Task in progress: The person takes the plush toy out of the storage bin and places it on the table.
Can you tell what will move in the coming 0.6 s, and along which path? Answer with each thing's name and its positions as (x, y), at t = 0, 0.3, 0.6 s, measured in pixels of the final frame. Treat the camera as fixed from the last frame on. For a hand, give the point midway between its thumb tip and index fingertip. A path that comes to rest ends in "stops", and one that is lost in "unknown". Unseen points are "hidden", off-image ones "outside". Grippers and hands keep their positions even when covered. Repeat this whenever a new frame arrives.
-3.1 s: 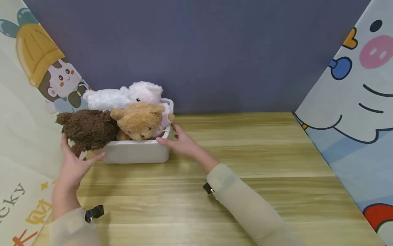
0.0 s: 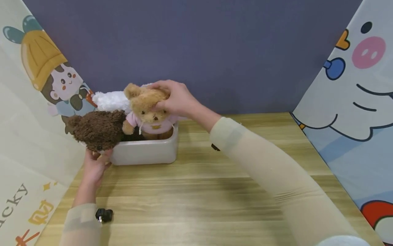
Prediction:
tan teddy bear in pink hoodie: (153, 115) (160, 101) hidden
right hand: (149, 97) (162, 76) unknown

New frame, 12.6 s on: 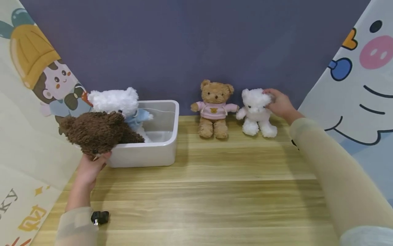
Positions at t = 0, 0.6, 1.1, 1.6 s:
right hand: (269, 98) (271, 93) (257, 79) (215, 60)

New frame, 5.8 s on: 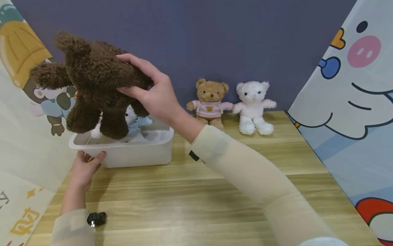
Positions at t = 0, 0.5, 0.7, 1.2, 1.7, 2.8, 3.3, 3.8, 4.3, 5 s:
dark brown teddy bear: (99, 85) (127, 62) (148, 61) (197, 77) (212, 102) (212, 134) (210, 135) (206, 138) (204, 143) (210, 137)
left hand: (97, 148) (75, 141) (79, 137) (83, 133) stops
right hand: (118, 72) (155, 49) (178, 48) (216, 58) (227, 85) (222, 118) (220, 122) (215, 127) (211, 134) (218, 112)

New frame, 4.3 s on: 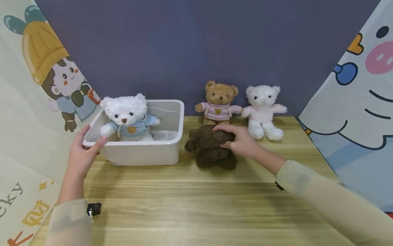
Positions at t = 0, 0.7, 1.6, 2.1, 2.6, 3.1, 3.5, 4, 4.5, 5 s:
dark brown teddy bear: (213, 146) (220, 140) (216, 141) stops
right hand: (219, 136) (227, 114) (226, 107) (223, 101) (216, 96) (202, 90) (185, 86) (163, 84) (136, 90) (124, 99)

